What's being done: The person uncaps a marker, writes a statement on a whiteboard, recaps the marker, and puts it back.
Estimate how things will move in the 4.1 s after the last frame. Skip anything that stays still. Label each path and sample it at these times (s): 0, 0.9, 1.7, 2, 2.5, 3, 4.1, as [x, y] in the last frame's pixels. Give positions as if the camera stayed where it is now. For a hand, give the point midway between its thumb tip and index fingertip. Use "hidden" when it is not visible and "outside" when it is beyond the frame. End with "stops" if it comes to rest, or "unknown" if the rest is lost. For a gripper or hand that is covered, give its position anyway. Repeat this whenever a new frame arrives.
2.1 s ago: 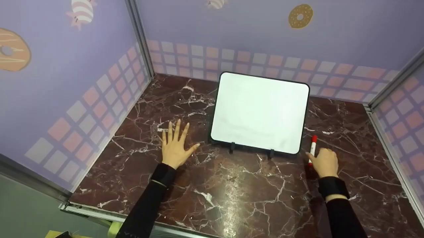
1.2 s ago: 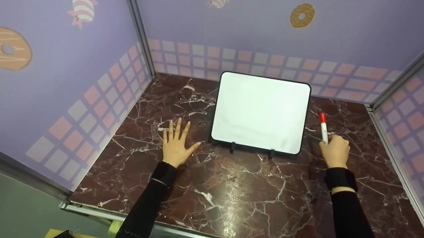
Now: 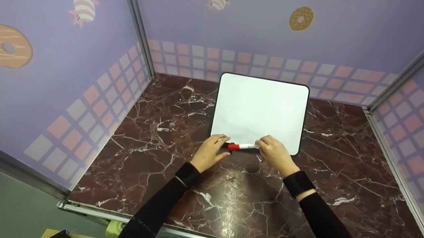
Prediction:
white marker with red end: [248, 146] [256, 138] [261, 138] [260, 138] [255, 140] [257, 136] [264, 134]
red marker cap: [233, 147] [211, 134] hidden hidden [186, 137] stops
left hand: [227, 143] [213, 132] [185, 132] [196, 124] [248, 140] [246, 140] [245, 132]
right hand: [255, 143] [266, 136] [270, 135] [270, 134] [262, 135] [261, 130] [256, 132]

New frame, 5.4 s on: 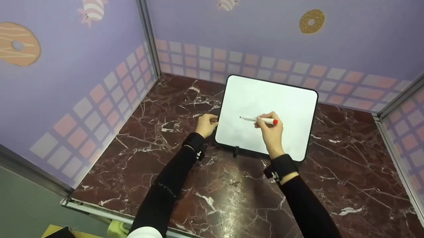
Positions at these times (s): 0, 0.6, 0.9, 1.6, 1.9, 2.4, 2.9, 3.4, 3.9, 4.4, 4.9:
white marker with red end: [260, 120] [256, 110] [255, 109] [249, 105] [249, 109] [248, 112] [256, 111] [256, 108] [256, 118] [261, 115] [258, 120]
right hand: [256, 116] [250, 106] [250, 104] [244, 100] [243, 104] [243, 106] [251, 106] [250, 103] [250, 111] [256, 110] [254, 114]

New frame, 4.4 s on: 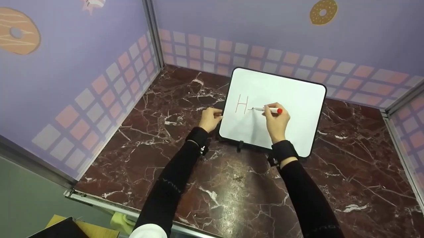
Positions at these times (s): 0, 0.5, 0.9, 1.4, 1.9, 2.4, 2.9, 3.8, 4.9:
white marker with red end: [268, 110] [264, 114] [274, 109] [274, 107] [278, 116] [280, 105] [281, 117] [293, 118] [302, 116]
right hand: [263, 104] [260, 108] [269, 104] [268, 101] [273, 110] [275, 100] [276, 110] [287, 111] [298, 111]

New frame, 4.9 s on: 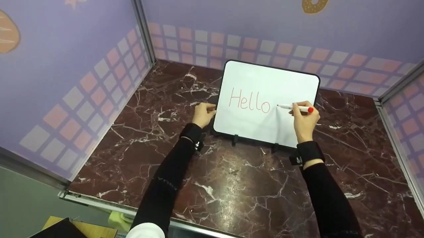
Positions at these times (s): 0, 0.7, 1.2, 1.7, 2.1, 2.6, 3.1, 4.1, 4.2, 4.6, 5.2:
white marker with red end: [295, 108] [293, 111] [296, 110] [301, 108] [304, 110] [305, 109] [310, 111] [315, 110] [314, 115] [321, 117] [322, 115]
right hand: [291, 102] [288, 105] [291, 104] [297, 102] [300, 105] [301, 104] [305, 106] [310, 105] [309, 110] [317, 111] [318, 110]

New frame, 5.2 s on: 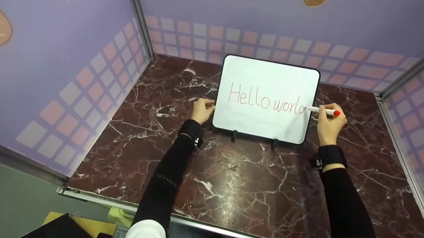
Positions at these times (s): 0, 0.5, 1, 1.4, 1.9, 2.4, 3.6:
white marker with red end: [323, 110] [323, 113] [328, 106] [327, 112] [326, 114] [337, 109] [275, 117]
red marker cap: hidden hidden hidden hidden hidden [188, 124] [237, 116]
left hand: [213, 101] [213, 101] [213, 101] [213, 101] [212, 101] [199, 99] [230, 116]
right hand: [318, 105] [318, 107] [323, 101] [323, 106] [323, 109] [336, 103] [276, 110]

